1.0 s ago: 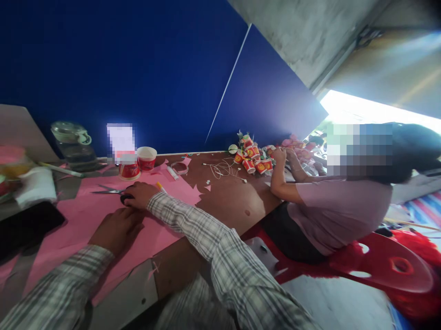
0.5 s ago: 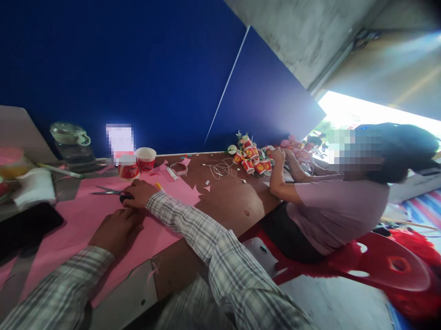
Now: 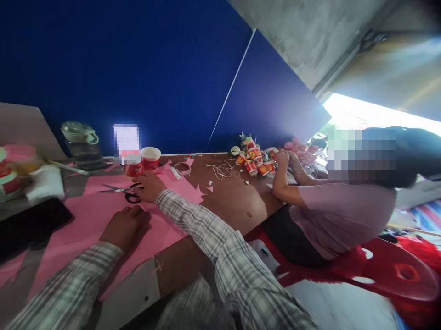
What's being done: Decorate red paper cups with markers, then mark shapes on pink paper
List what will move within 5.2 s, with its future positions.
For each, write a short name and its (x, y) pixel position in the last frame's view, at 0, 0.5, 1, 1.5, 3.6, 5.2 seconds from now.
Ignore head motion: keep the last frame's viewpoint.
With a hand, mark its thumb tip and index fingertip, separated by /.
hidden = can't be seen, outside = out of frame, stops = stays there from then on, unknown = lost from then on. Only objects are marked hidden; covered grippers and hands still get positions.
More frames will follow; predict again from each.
white marker with green end: (71, 169) (71, 169) (71, 169) (71, 169) (169, 187) (193, 190)
left hand: (150, 227)/(146, 219) (150, 228)/(147, 220) (150, 228)/(147, 221) (151, 227)/(149, 218) (142, 214)/(141, 210) (185, 170)/(184, 163)
right hand: (133, 189)/(133, 181) (123, 161)/(134, 150) (123, 168)/(121, 158) (89, 179)/(88, 174) (182, 188)/(182, 191) (198, 181)/(195, 184)

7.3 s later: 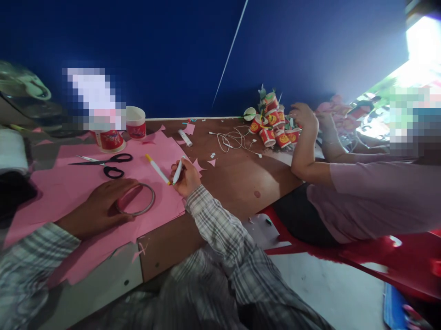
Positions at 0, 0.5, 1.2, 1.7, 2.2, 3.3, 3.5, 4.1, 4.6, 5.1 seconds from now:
white marker with green end: (177, 172) (177, 172) (171, 171) (174, 170) (147, 177) (140, 189) (140, 188) (140, 189) (145, 180) (146, 181)
thin tape-roll ring: (136, 199) (138, 200) (135, 201) (130, 204) (124, 207) (126, 206) (125, 207) (126, 206) (121, 209) (124, 207)
left hand: (131, 218)/(137, 183) (134, 219)/(139, 184) (118, 206)/(125, 184) (116, 206)/(125, 184) unknown
right hand: (181, 158)/(179, 163) (181, 159)/(178, 163) (166, 172)/(165, 168) (176, 160)/(170, 167) (136, 195)/(130, 178) (134, 225)/(120, 194) (134, 226)/(120, 193) (133, 226)/(122, 191) (130, 217)/(129, 178) (135, 212)/(129, 179)

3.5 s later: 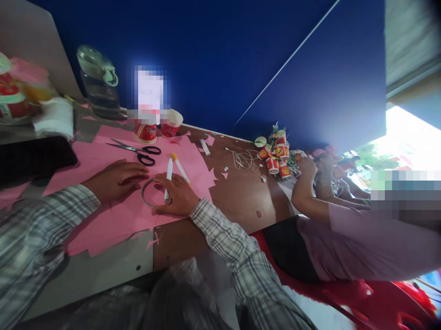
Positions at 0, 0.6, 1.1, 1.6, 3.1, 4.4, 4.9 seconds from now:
white marker with green end: (169, 180) (168, 180) (178, 173) (179, 174) (172, 177) stops
right hand: (154, 213)/(152, 178) (153, 213)/(153, 178) (159, 203)/(164, 168) (164, 199)/(166, 169) (161, 208)/(157, 179) stops

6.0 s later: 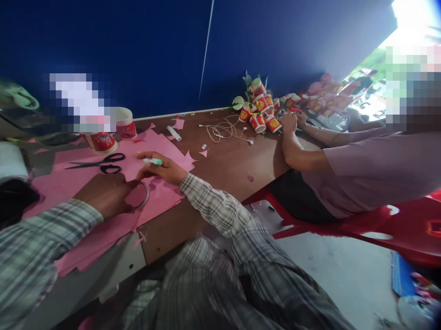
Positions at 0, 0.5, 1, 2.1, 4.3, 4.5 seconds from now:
white marker with green end: (152, 161) (145, 177) (143, 181) stops
right hand: (146, 165)/(137, 158) (146, 191)/(139, 192) (149, 194)/(137, 195) (148, 194)/(139, 195) (147, 188)/(148, 194) (145, 193)/(139, 195)

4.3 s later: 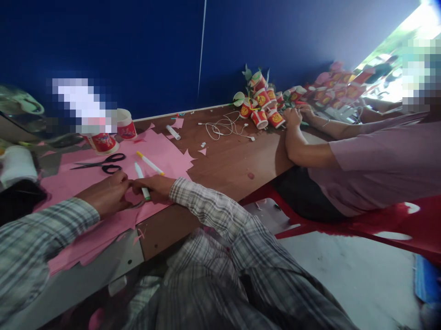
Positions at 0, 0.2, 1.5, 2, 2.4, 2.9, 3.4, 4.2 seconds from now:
white marker with green end: (142, 182) (142, 181) (156, 161) (153, 168) (153, 169) (159, 174) (156, 212) (123, 234)
left hand: (131, 205)/(131, 191) (131, 205)/(130, 193) (131, 206)/(136, 187) (132, 207)/(132, 190) (132, 206)/(132, 190) (132, 206)/(135, 188) (132, 206)/(134, 188) (137, 198)/(135, 187)
right hand: (145, 186)/(146, 193) (143, 192)/(138, 193) (148, 158)/(146, 163) (143, 169)/(142, 174) (143, 170)/(142, 173) (149, 175)/(148, 179) (145, 216)/(143, 208) (118, 241)/(112, 230)

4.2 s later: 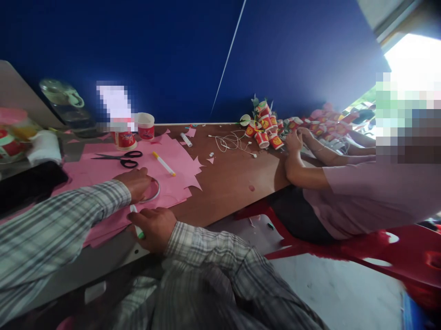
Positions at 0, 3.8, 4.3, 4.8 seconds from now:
white marker with green end: (136, 223) (165, 167) (158, 193) (148, 227)
left hand: (148, 192)/(147, 182) (142, 200)/(149, 185) (151, 191)/(148, 182) (154, 188)/(152, 180)
right hand: (132, 227)/(127, 218) (163, 171)/(161, 169) unknown

